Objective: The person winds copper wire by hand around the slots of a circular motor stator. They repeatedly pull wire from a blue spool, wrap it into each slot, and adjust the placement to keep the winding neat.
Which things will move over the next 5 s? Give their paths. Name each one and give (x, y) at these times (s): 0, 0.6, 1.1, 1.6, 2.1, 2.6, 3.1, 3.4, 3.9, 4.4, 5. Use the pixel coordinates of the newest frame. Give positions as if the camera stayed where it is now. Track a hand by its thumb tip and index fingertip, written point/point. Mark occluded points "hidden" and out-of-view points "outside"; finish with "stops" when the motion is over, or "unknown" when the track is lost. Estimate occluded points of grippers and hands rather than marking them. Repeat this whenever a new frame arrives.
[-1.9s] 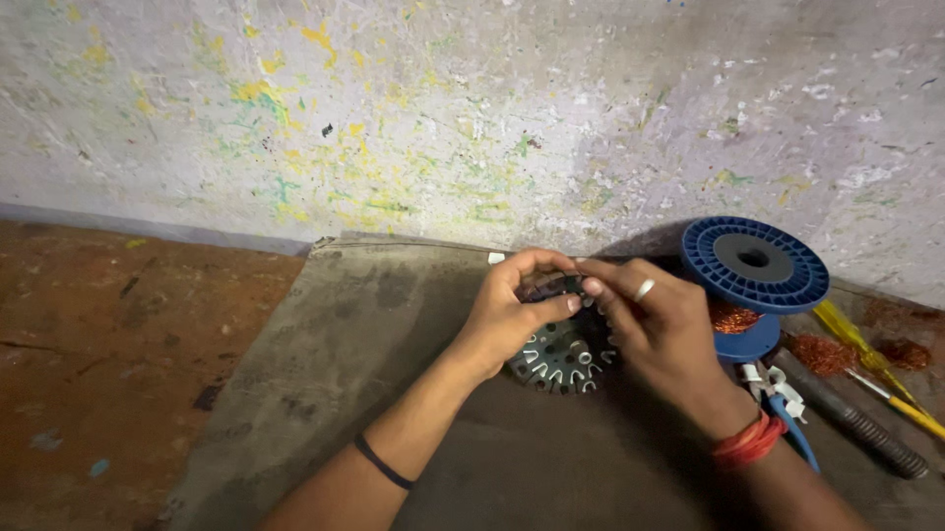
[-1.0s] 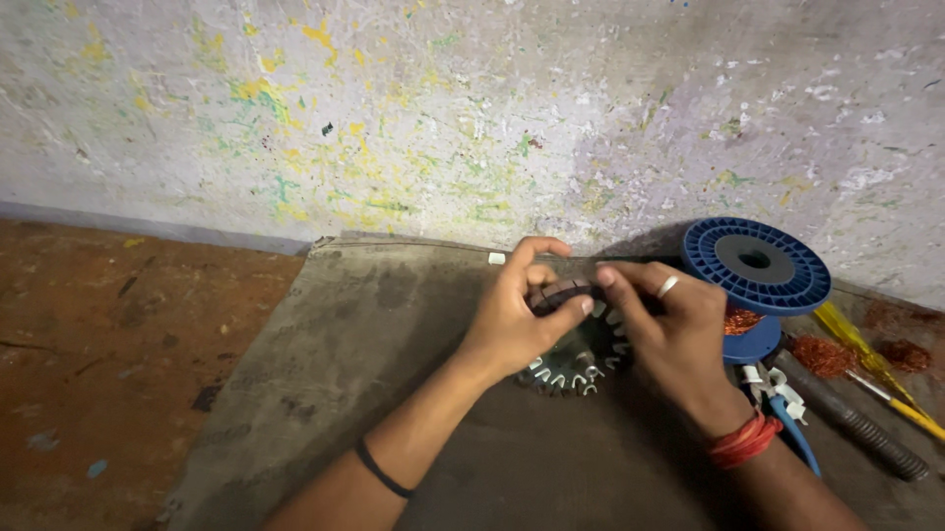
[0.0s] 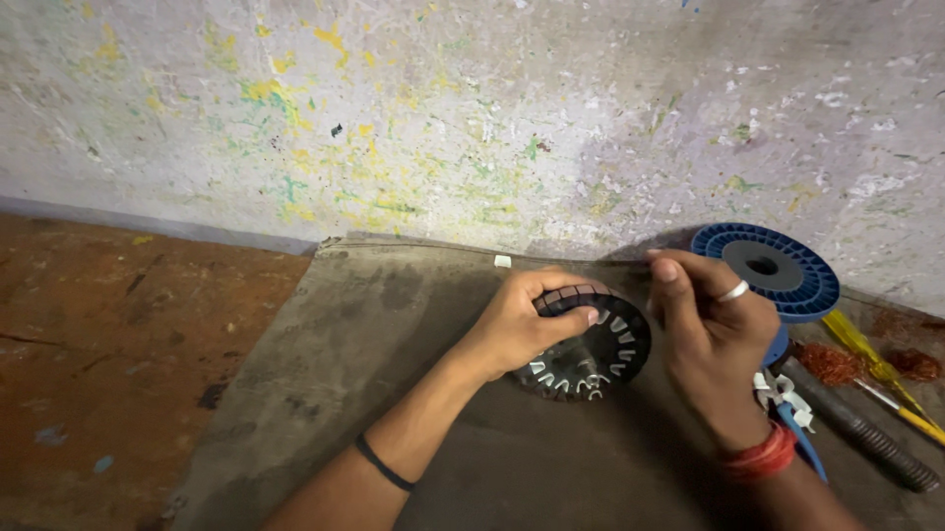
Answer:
thin copper wire strand: (632, 270) (616, 292) (599, 293) (656, 269) (605, 285) (685, 272) (598, 285) (611, 287) (691, 280) (587, 286) (599, 290)
left hand: (593, 319)/(604, 297) (580, 301)/(584, 302) (587, 301)/(583, 304) (586, 304)/(584, 295) (590, 303)/(589, 279) (588, 305)/(589, 281) (585, 304)/(588, 282) (588, 309)/(591, 285) (586, 309)/(589, 284) (564, 301)/(584, 282) (583, 312)/(588, 283)
right hand: (662, 260)/(655, 254) (636, 308)/(664, 333) (619, 330)/(616, 329) (733, 241)/(745, 214) (618, 319)/(613, 310) (773, 248)/(769, 238) (613, 312)/(606, 291) (623, 313)/(627, 294) (777, 274)/(783, 264) (601, 324)/(595, 297) (614, 316)/(610, 302)

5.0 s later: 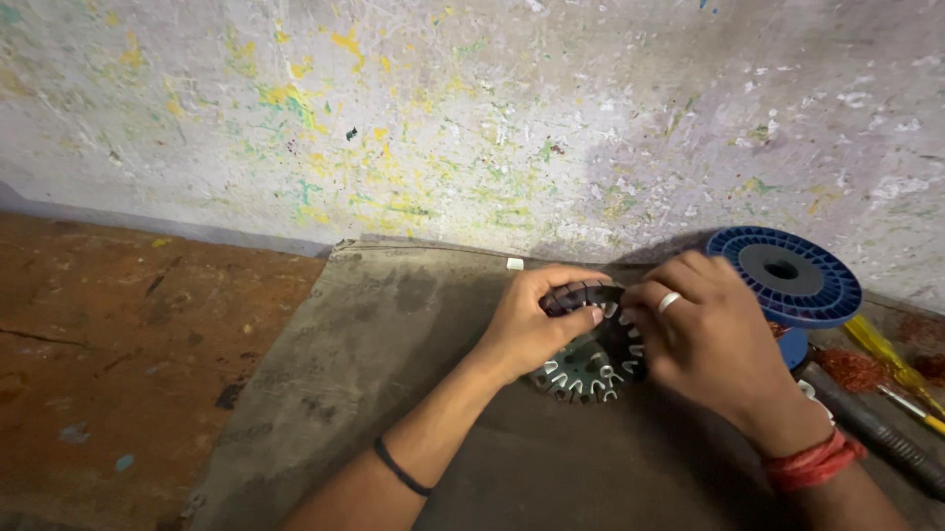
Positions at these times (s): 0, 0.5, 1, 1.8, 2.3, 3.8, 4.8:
thin copper wire strand: (619, 291) (622, 281) (660, 284) (619, 282) (636, 297) (632, 292) (625, 289)
left hand: (601, 313)/(606, 284) (611, 328)/(628, 266) (603, 322)/(615, 303) (609, 309)/(617, 265) (598, 296)/(607, 275) (607, 309)/(602, 294) (606, 306)/(596, 292)
right hand: (634, 317)/(630, 303) (626, 289)/(633, 274) (694, 273)/(695, 278) (628, 286)/(638, 276) (650, 312)/(665, 331) (625, 347)/(635, 338) (635, 333)/(646, 317)

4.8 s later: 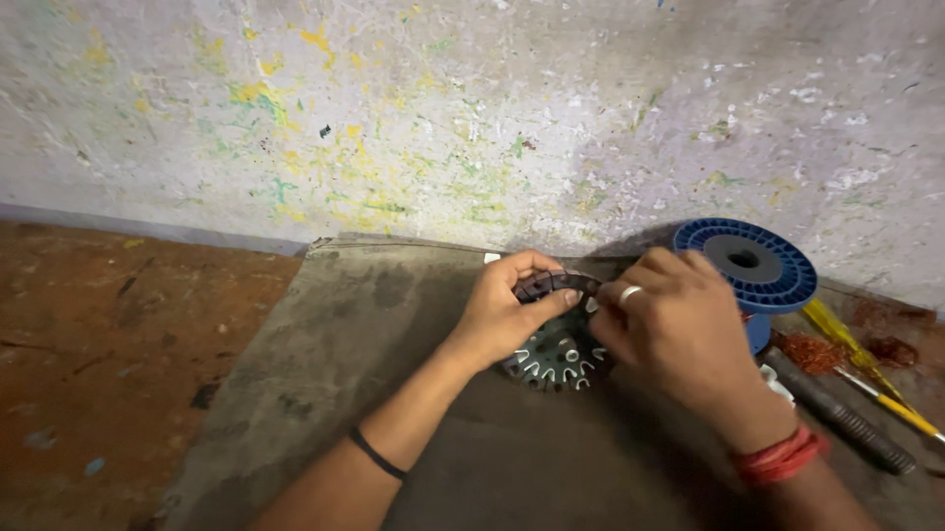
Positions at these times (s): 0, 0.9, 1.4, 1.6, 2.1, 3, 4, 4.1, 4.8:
thin copper wire strand: (591, 277) (582, 275) (588, 279) (586, 278) (670, 291) (588, 286) (612, 291) (616, 298) (580, 277)
left hand: (575, 295)/(566, 282) (570, 296)/(562, 281) (572, 295)/(563, 284) (574, 295)/(563, 284) (575, 295)/(565, 283) (549, 302)/(579, 286) (559, 292)/(569, 280) (561, 289)/(569, 280) (574, 302)/(572, 274)
right hand: (601, 319)/(611, 303) (591, 312)/(589, 289) (588, 310)/(589, 300) (587, 311)/(597, 299) (750, 291)/(761, 277) (586, 328)/(584, 311) (633, 305)/(639, 309) (634, 312)/(641, 317) (587, 324)/(590, 291)

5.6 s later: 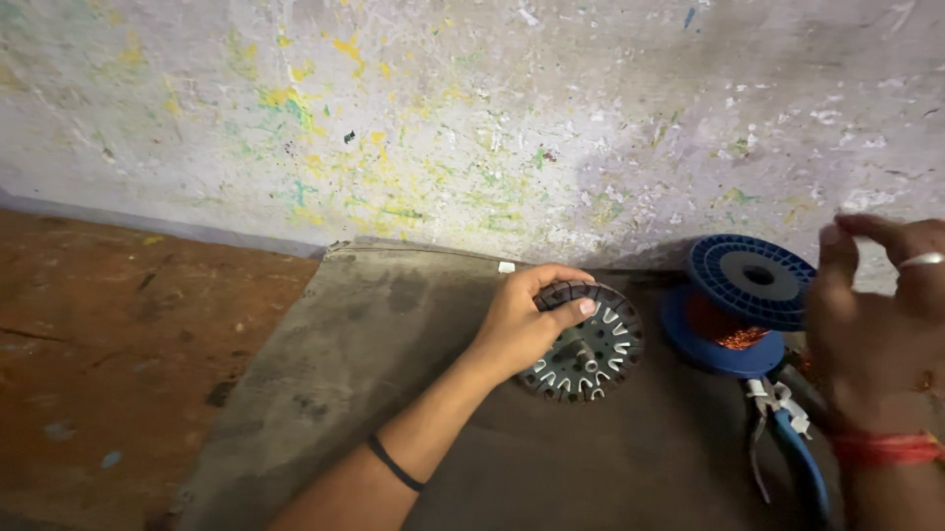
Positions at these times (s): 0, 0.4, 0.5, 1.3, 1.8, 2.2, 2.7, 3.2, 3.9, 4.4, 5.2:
circular slotted motor stator: (579, 341) (572, 343) (574, 341) (579, 343) (575, 343) (575, 342) (579, 340) (578, 344) (602, 361) (582, 343) (575, 340)
thin copper wire strand: (716, 257) (585, 281) (594, 282) (714, 259) (590, 285) (614, 293) (647, 289) (609, 288) (620, 288) (630, 283) (652, 275)
left hand: (590, 307)/(587, 285) (592, 305)/(588, 286) (591, 306)/(590, 287) (592, 307)/(590, 287) (589, 305)/(591, 283) (590, 304)/(589, 285) (590, 304)/(589, 286) (569, 299)/(589, 287) (612, 338)/(630, 302) (571, 300)/(596, 289) (588, 310)/(592, 281)
right hand: (841, 261)/(843, 246) (607, 323)/(593, 293) (609, 312)/(595, 286) (846, 256)/(852, 237) (597, 320)/(586, 280) (627, 310)/(633, 302) (887, 263)/(890, 243) (608, 317)/(621, 283) (633, 287)/(638, 278) (661, 274)/(667, 275) (696, 270)/(696, 248)

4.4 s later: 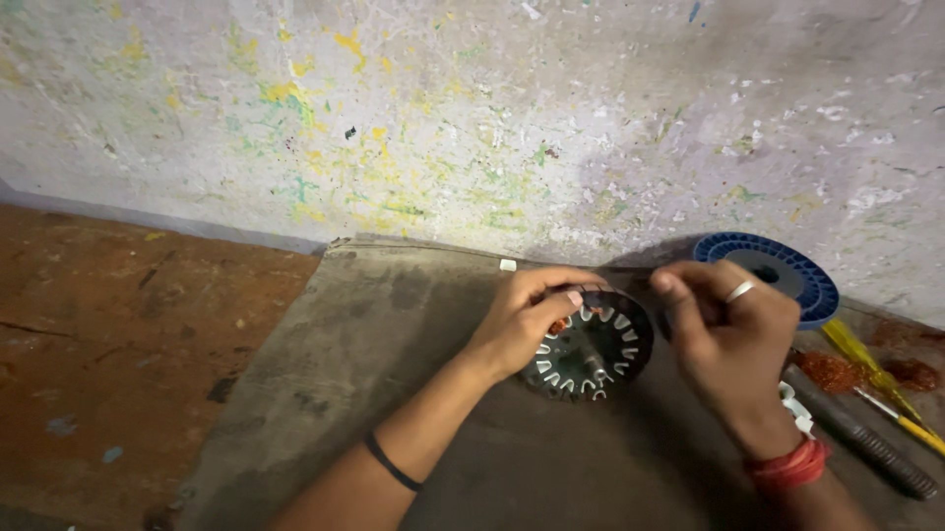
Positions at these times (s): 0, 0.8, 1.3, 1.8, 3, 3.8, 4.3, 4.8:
thin copper wire strand: (635, 282) (657, 274) (608, 288) (646, 289) (631, 285) (642, 283) (590, 293) (611, 290)
left hand: (575, 299)/(600, 288) (592, 310)/(596, 280) (592, 304)/(594, 281) (591, 313)/(596, 286) (591, 310)/(596, 283) (581, 303)/(594, 284) (588, 307)/(593, 286) (571, 300)/(594, 282)
right hand: (667, 274)/(673, 274) (702, 269)/(703, 247) (611, 328)/(610, 309) (686, 293)/(694, 284) (666, 293)/(678, 291) (674, 302)/(676, 267) (602, 331)/(594, 297) (612, 320)/(617, 309)

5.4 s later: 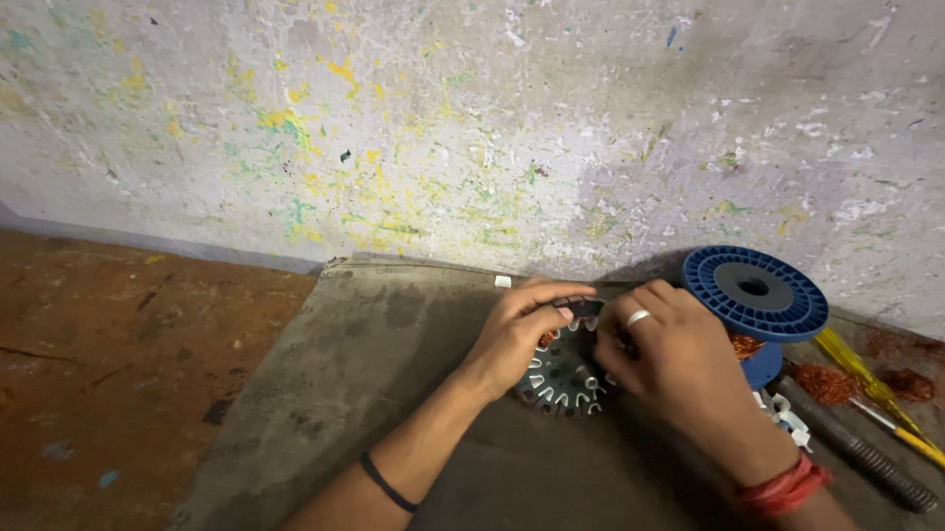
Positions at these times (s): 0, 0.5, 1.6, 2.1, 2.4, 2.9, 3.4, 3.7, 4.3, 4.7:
thin copper wire strand: (601, 307) (594, 303) (608, 302) (609, 294) (619, 297) (723, 271) (653, 297) (655, 296) (591, 300) (595, 299)
left hand: (565, 314)/(591, 299) (582, 341)/(608, 284) (568, 314)/(585, 303) (573, 317)/(586, 300) (572, 317)/(583, 290) (583, 325)/(579, 297) stops
right hand: (603, 342)/(610, 328) (612, 318)/(605, 298) (632, 309)/(635, 300) (625, 300)/(624, 291) (642, 306)/(642, 305) (884, 252)/(885, 261) (814, 239)/outside (824, 249)/(897, 229) (594, 336)/(590, 314) (589, 332)/(592, 314)

